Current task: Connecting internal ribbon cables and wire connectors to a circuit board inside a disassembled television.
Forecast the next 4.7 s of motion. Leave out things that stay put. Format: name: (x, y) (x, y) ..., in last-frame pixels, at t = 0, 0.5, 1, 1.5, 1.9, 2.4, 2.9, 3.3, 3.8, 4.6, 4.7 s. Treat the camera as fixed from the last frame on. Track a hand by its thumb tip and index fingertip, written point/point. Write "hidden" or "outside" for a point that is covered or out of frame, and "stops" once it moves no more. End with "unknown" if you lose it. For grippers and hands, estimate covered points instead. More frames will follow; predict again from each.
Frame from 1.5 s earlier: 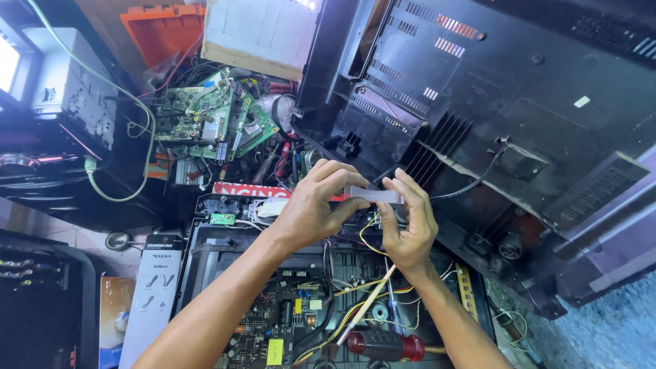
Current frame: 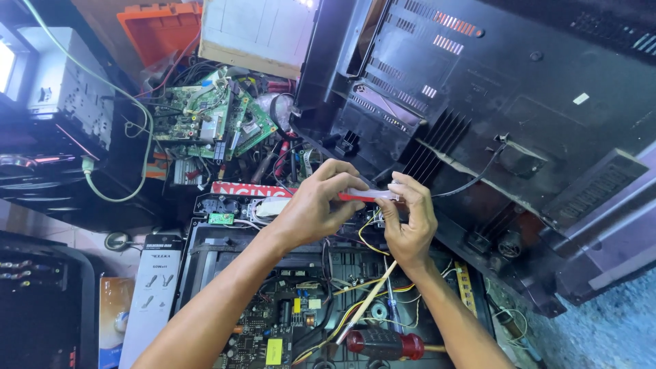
translucent curved plastic bracket: (371, 194) (369, 193) (371, 193) (369, 190) (374, 187) (371, 186) (363, 191) (352, 201) (352, 209) (349, 218) (348, 219)
left hand: (358, 203)/(364, 188) (354, 200)/(364, 183) (355, 197)/(362, 164) (355, 193)/(359, 177) (358, 187)/(357, 171) (352, 188)/(350, 182) (347, 188)/(346, 174) (336, 211)/(342, 197) (337, 213)/(339, 209) (335, 219)/(334, 216) (333, 221)/(332, 217)
right hand: (379, 195)/(390, 185) (376, 197)/(393, 180) (382, 199)/(406, 181) (391, 198)/(397, 182) (402, 196)/(412, 181) (394, 200)/(398, 202) (391, 192)/(387, 184) (369, 208)/(365, 188) (366, 217)/(360, 199) (375, 235)/(369, 238) (375, 231)/(369, 228)

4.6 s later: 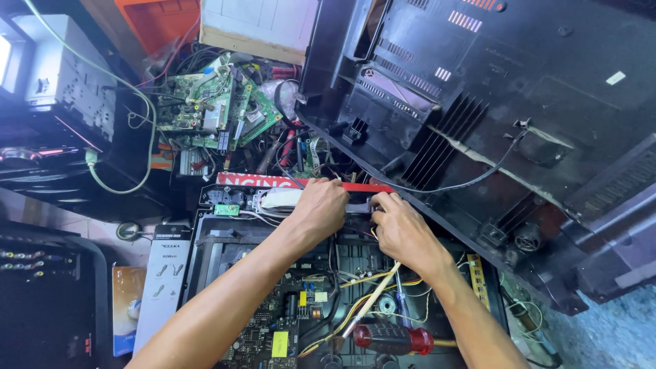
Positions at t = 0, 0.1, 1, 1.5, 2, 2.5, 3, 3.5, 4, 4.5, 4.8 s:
translucent curved plastic bracket: (354, 208) (353, 208) (341, 205) stops
left hand: (339, 209)/(339, 205) (338, 211)/(336, 206) (327, 197)/(328, 194) (326, 196)/(328, 192) (330, 202)/(328, 200) (329, 203)/(327, 194) (322, 201)/(325, 195) (321, 192)/(323, 195) (326, 201)/(325, 194) (325, 199)/(324, 195) (321, 195)/(322, 199)
right hand: (381, 225)/(374, 229) (380, 221)/(374, 218) (365, 205)/(363, 207) (363, 204)/(360, 206) (366, 203)/(361, 205) (366, 204)/(360, 205) (363, 205)/(358, 204) (362, 202)/(357, 202) (366, 209)/(359, 194) (390, 201)/(368, 195) (384, 223)/(372, 224)

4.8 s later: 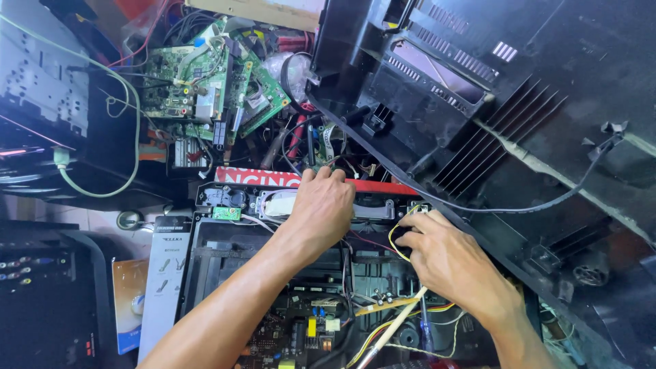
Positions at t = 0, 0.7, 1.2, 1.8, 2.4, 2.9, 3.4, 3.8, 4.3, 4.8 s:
translucent curved plastic bracket: (364, 212) (371, 209) (376, 209) (369, 211) (372, 185) (379, 208) (375, 190) (369, 187) (378, 212) (376, 219)
left hand: (340, 202)/(341, 206) (348, 202)/(356, 202) (356, 211)/(357, 216) (355, 214)/(354, 196) (359, 186)/(352, 193) (354, 211)/(360, 211) (361, 193)/(358, 198) (341, 195)/(351, 195) (347, 209)/(360, 214) (354, 212)/(359, 218)
right hand: (417, 246)/(400, 243) (409, 236)/(403, 227) (415, 250)/(405, 231) (413, 245)/(408, 242) (413, 246)/(406, 237) (411, 245)/(409, 243) (413, 244)/(411, 242) (415, 244)/(408, 238) (410, 252)/(404, 242) (410, 249)/(403, 235)

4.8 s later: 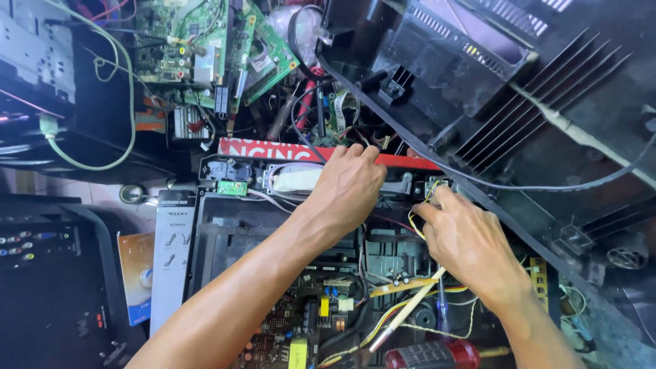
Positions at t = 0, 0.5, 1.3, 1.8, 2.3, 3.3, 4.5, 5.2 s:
left hand: (365, 180)/(370, 187) (365, 183)/(370, 185) (360, 184)/(367, 187) (362, 180)/(365, 185) (367, 179)/(369, 183) (362, 176)/(364, 179) (358, 182)/(361, 176) (363, 184)/(366, 182)
right hand: (426, 219)/(418, 205) (413, 201)/(402, 179) (419, 198)/(405, 181) (408, 195)/(399, 184) (413, 191)/(400, 188) (414, 194)/(404, 196) (411, 189)/(402, 187) (408, 188)/(402, 188)

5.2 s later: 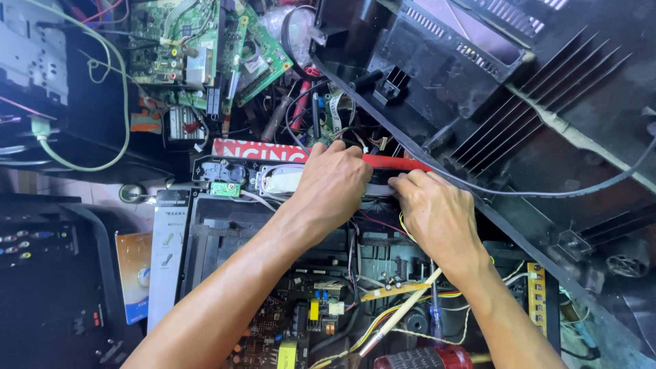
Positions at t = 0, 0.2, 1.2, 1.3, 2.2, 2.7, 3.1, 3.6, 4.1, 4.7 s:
translucent curved plastic bracket: (374, 190) (370, 190) (383, 181) (386, 178) (391, 194) (393, 197) (391, 152) (387, 176) (389, 177) (388, 182)
left hand: (357, 185)/(360, 183) (354, 186)/(357, 174) (363, 191)/(366, 178) (368, 185)/(369, 181) (368, 192)/(375, 190) (376, 193)/(375, 197) (368, 167)/(379, 159) (364, 185)/(366, 190) (371, 178)/(369, 189) (369, 181)/(371, 188)
right hand: (401, 190)/(395, 189) (401, 192)/(394, 191) (388, 212)/(397, 201) (389, 213)/(397, 200) (391, 227)/(406, 207) (395, 230)/(406, 210) (397, 229)/(408, 206) (399, 227)/(407, 210) (407, 194)/(407, 180) (410, 196)/(403, 169)

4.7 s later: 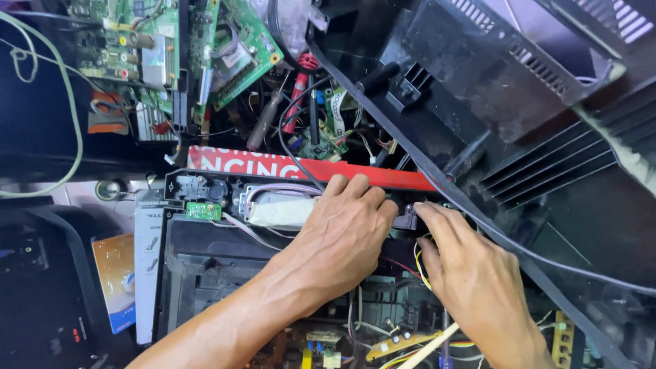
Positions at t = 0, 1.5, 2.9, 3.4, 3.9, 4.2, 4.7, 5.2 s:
translucent curved plastic bracket: (399, 221) (390, 238) (381, 237) stops
left hand: (375, 220)/(377, 227) (354, 235)/(364, 241) (358, 234)/(351, 219) (355, 230)/(351, 211) stops
right hand: (424, 241)/(418, 207) (421, 246)/(411, 225) (414, 247)/(406, 237) (413, 247)/(408, 229) (414, 245)/(409, 231) (415, 243)/(405, 233) (415, 247)/(409, 238) (415, 251)/(404, 223)

